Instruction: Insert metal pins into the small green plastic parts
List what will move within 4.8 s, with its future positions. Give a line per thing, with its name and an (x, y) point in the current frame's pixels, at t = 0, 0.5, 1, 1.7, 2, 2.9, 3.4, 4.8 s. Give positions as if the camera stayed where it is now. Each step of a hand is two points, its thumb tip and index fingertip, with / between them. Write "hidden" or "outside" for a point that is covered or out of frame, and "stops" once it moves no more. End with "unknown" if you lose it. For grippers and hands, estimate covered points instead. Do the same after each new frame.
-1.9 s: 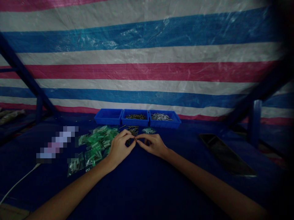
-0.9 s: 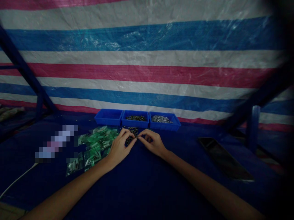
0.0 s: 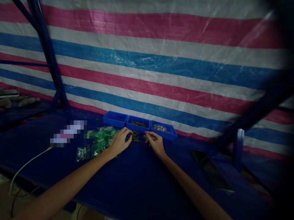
thin metal pin: (145, 133) (144, 125) hidden hidden hidden hidden hidden hidden
thin metal pin: hidden hidden (138, 140) (140, 139) (140, 139) (137, 138) (138, 139) (143, 134)
left hand: (131, 136)/(133, 134) (133, 138)/(136, 138) (135, 142)/(137, 142) (138, 141)/(140, 141) (138, 142)/(140, 141) (137, 139)/(137, 139) (136, 141)/(137, 141) (138, 141)/(140, 143)
right hand: (146, 134)/(145, 132) (145, 129)/(144, 126) (141, 141)/(139, 139) (143, 140)/(141, 137) (142, 141)/(140, 138) (142, 143)/(137, 138) (141, 140)/(138, 137) (145, 134)/(144, 134)

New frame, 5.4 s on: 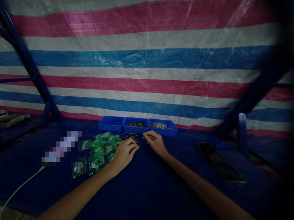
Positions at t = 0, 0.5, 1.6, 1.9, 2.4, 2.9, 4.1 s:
left hand: (138, 147)/(140, 148) (140, 149)/(135, 153) (139, 150)/(133, 152) (134, 148)/(133, 148) (131, 143)/(133, 140) (135, 142)/(136, 139) (136, 147)/(135, 140)
right hand: (144, 134)/(143, 135) (143, 136)/(142, 137) (140, 143)/(138, 139) (140, 143)/(139, 143) (140, 142)/(138, 138) (140, 144)/(137, 142) (139, 141)/(139, 141)

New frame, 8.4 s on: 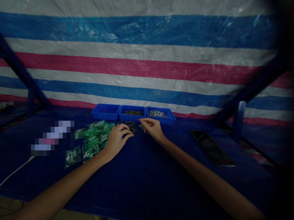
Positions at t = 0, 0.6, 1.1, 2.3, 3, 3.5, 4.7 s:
left hand: (133, 134)/(133, 134) (137, 140)/(136, 141) (135, 137)/(134, 137) (133, 134)/(132, 131) (130, 129)/(131, 128) (132, 130)/(133, 126) (131, 130)/(130, 131)
right hand: (141, 121)/(139, 121) (140, 120)/(137, 114) (139, 131)/(137, 130) (133, 134)/(133, 132) (137, 128)/(137, 129) (133, 133)/(133, 133) (131, 135)/(131, 135)

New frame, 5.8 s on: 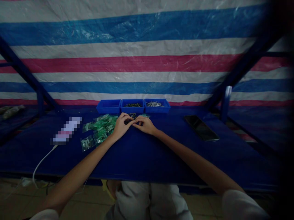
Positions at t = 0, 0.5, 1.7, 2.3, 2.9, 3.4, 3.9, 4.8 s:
thin metal pin: (134, 122) (138, 115) (136, 119) (136, 120) (137, 103) hidden hidden hidden
left hand: (135, 121)/(134, 120) (135, 124)/(133, 119) (135, 121)/(135, 120) (133, 121)/(133, 121) (142, 130)/(142, 131) (145, 134)/(147, 133) (144, 132)/(142, 132) (137, 123)/(135, 122)
right hand: (134, 125)/(134, 125) (140, 115)/(138, 114) (138, 119)/(135, 118) (138, 119)/(137, 120) (140, 105)/(138, 102) (138, 121)/(136, 118) (139, 119)/(137, 118) (139, 120)/(137, 115)

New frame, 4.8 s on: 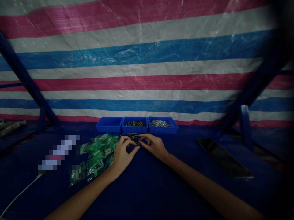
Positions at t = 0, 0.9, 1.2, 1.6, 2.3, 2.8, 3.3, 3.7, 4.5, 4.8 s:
thin metal pin: (139, 141) (135, 148) (135, 151) (135, 151) (138, 146) (136, 143) (139, 135) (140, 137) (139, 136) (144, 125)
left hand: (138, 147)/(136, 145) (136, 149)/(136, 148) (135, 152)/(137, 150) (135, 152)/(137, 149) (136, 145)/(136, 144) (134, 143)/(134, 142) (135, 144)/(135, 140) (145, 158)/(149, 158) (141, 153)/(139, 154) (142, 152)/(140, 155)
right hand: (141, 142)/(138, 136) (139, 150)/(132, 146) (138, 154)/(133, 152) (137, 154)/(136, 151) (139, 149)/(137, 147) (139, 144)/(137, 142) (142, 135)/(140, 135) (141, 134)/(141, 137) (141, 138)/(140, 135) (145, 122)/(143, 131)

